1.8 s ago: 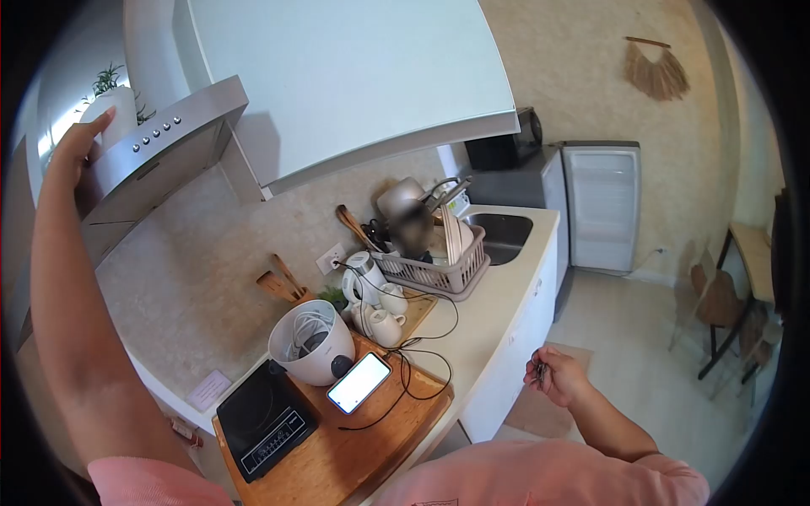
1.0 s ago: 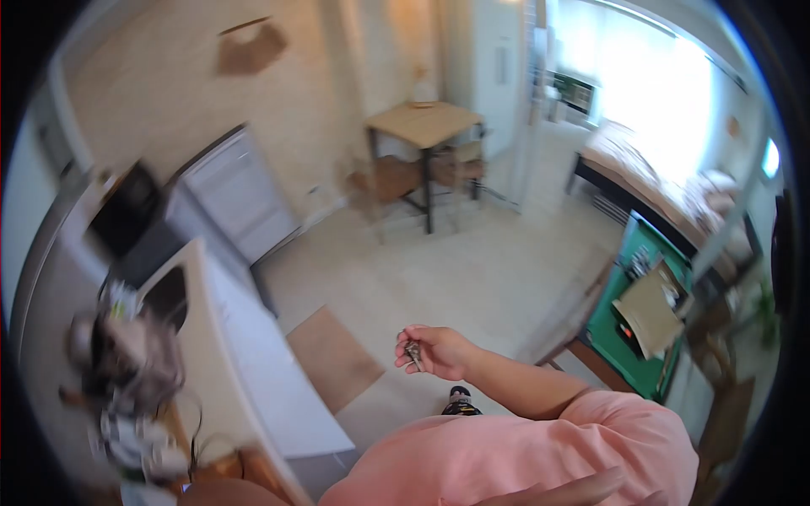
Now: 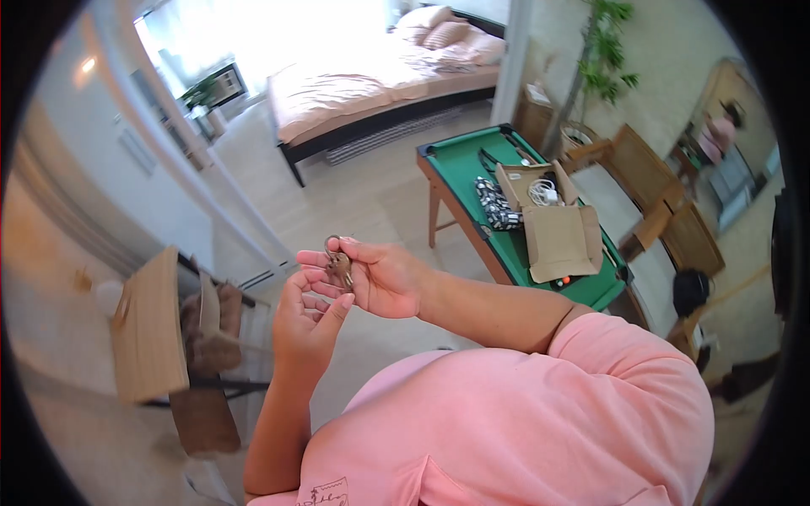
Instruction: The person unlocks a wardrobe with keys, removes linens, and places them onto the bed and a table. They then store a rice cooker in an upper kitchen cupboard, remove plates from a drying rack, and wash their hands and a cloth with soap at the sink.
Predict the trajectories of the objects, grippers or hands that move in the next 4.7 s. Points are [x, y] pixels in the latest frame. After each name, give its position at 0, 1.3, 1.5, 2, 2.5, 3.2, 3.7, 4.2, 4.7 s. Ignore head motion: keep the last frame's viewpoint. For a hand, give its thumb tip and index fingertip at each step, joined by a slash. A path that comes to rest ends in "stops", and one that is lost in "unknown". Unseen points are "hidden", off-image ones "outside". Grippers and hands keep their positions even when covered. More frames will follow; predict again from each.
bunch of keys: [339, 267] [294, 50] [277, 54] [222, 74] [186, 93] [160, 112] [138, 117] [128, 116] [126, 117]
left hand: [345, 297]/[322, 271] [293, 56]/[295, 50] [273, 55]/[275, 51] [220, 81]/[218, 80] [183, 98]/[182, 96] [157, 114]/[157, 115] [136, 115]/[134, 118] [121, 115]/[124, 119] [120, 117]/[124, 119]
right hand: [346, 238]/[334, 246] [303, 46]/[294, 50] [287, 48]/[279, 53] [224, 72]/[222, 73] [188, 92]/[185, 93] [159, 111]/[158, 117] [139, 116]/[140, 118] [130, 116]/[131, 118] [128, 117]/[129, 118]

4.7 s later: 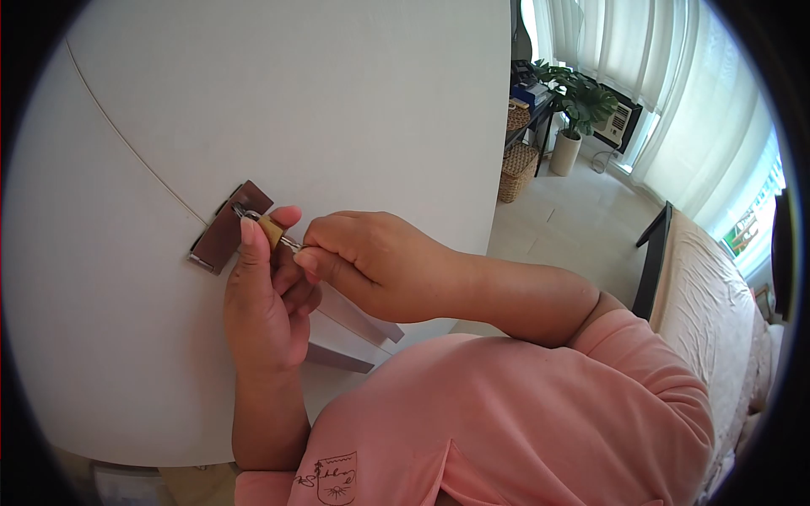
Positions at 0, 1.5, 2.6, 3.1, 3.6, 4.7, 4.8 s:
bunch of keys: [294, 245] [246, 268] [284, 293] [312, 271] [320, 289] hidden hidden
brass padlock: [268, 230] [252, 241] [264, 236] [274, 229] [274, 229] hidden hidden
white wardrobe door with hasp: [120, 304] [120, 304] [120, 304] [120, 304] [125, 383] outside outside
white wardrobe door: [354, 126] [354, 126] [354, 126] [354, 126] [395, 158] [615, 163] [617, 162]
left hand: [235, 218]/[292, 214] [268, 265]/[241, 246] [191, 340]/[165, 315] [298, 365]/[244, 336] [295, 439]/[258, 419] outside outside
right hand: [308, 261]/[327, 266] [256, 250]/[280, 247] [259, 238]/[262, 225] [337, 274]/[337, 260] [380, 290]/[379, 271] [674, 201]/[656, 192] [674, 193]/[656, 183]

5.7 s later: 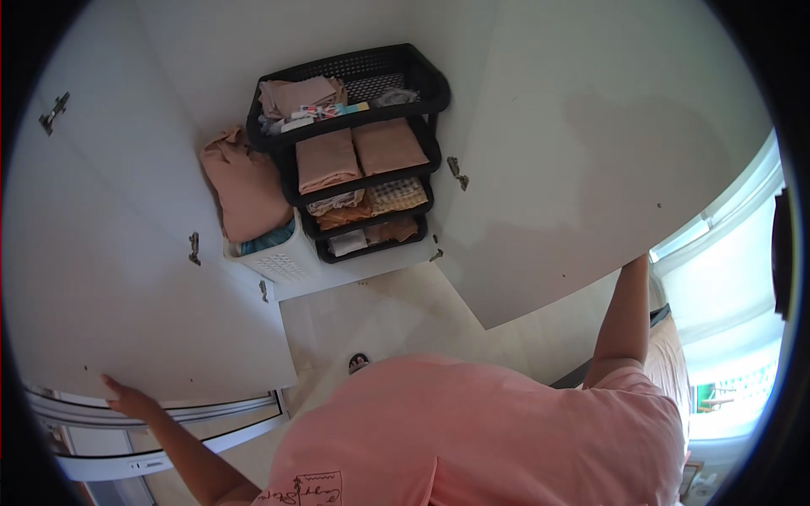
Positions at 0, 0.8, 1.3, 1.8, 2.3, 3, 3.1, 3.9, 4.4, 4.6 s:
white wardrobe door with hasp: [114, 291] [98, 214] stops
white wardrobe door: [595, 164] [456, 23] stops
folded pale lilac cloth: [297, 96] [297, 96] [297, 96] [297, 96] [297, 96] [295, 101] [294, 99] [328, 12] [362, 59] [362, 59]
folded tan cloth: hidden hidden [338, 90] [338, 90] [338, 90] [338, 90] [338, 90] [338, 90] [300, 100] [299, 100]
left hand: [107, 373]/[114, 387] outside [125, 378]/[146, 340] [240, 132]/[249, 123] [243, 128]/[249, 121] [232, 158]/[226, 157] [238, 154]/[232, 153] [263, 126]/[262, 120] [264, 95]/[268, 88] [271, 75]/[271, 74]
right hand: [639, 207]/[628, 194] [492, 334]/[489, 336] [439, 300]/[436, 301] [384, 185]/[381, 189] [326, 79]/[321, 76] [279, 95]/[275, 85] [279, 90]/[276, 80] outside [338, 41]/[335, 33] [299, 75]/[295, 67]

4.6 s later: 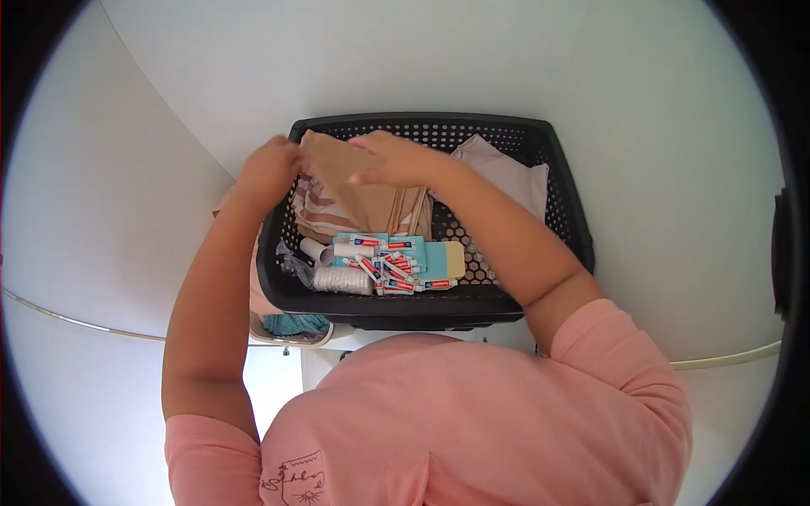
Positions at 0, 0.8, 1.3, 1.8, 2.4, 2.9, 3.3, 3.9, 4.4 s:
folded tan cloth: [354, 180] [488, 94] [391, 172] [388, 175] [471, 124] [555, 114] [513, 132] [389, 166] [356, 87]
folded striped cloth: [316, 202] [362, 188] [311, 157] [308, 158] [457, 41] [567, 18] [522, 46] [313, 159] [299, 81]
folded beige cloth: [423, 204] [423, 204] [423, 204] [423, 204] [423, 204] [386, 175] [387, 182] [328, 195] [340, 122]
peach linen bundle: [257, 272] [257, 272] [257, 272] [257, 272] [257, 272] [257, 272] [257, 272] [257, 272] [248, 238]
left hand: [300, 165]/[301, 160] [308, 208]/[308, 207] [303, 206]/[303, 199] [305, 209]/[306, 205] [301, 230]/[318, 219] [322, 145]/[332, 142] [322, 161]/[333, 157] [311, 194]/[310, 186] [232, 221]/[225, 192]
right hand: [355, 176]/[350, 144] [479, 59]/[473, 59] [335, 207]/[328, 185] [324, 228]/[334, 195] [483, 94]/[483, 85] [583, 71]/[582, 59] [546, 89]/[540, 84] [341, 206]/[342, 187] [360, 130]/[350, 101]

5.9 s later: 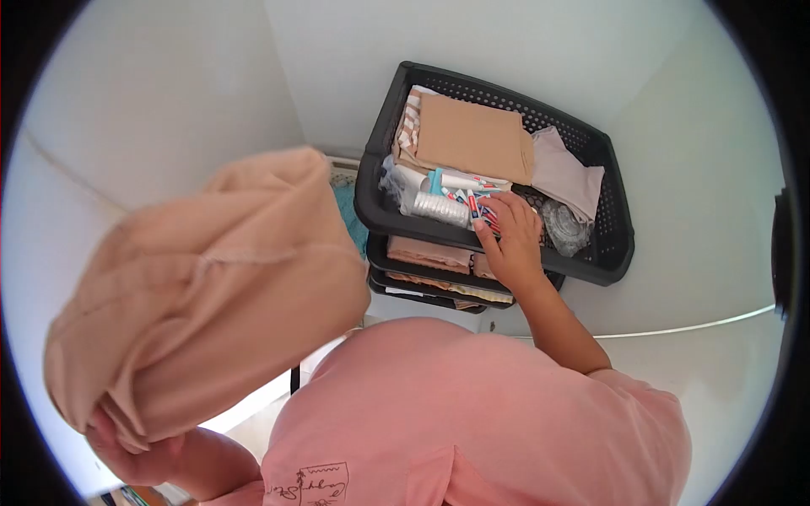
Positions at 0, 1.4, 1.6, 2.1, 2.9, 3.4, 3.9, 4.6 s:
peach linen bundle: [215, 297] outside outside outside [84, 437] [60, 401] [55, 400] [80, 456]
right hand: [480, 225]/[487, 203] outside outside outside [67, 434]/[73, 437] [44, 396]/[49, 399] unknown

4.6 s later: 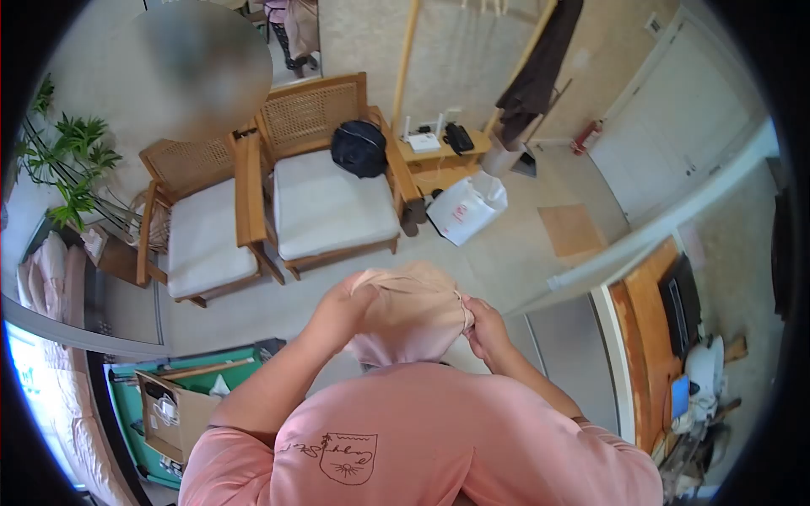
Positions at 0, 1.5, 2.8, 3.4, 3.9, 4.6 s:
peach linen bundle: [405, 314] [284, 159] [284, 159] [284, 159] [284, 159] hidden
left hand: [378, 298]/[390, 289] [292, 295]/[289, 301] outside outside outside unknown
right hand: [467, 301]/[459, 305] [264, 218]/[251, 199] outside outside unknown

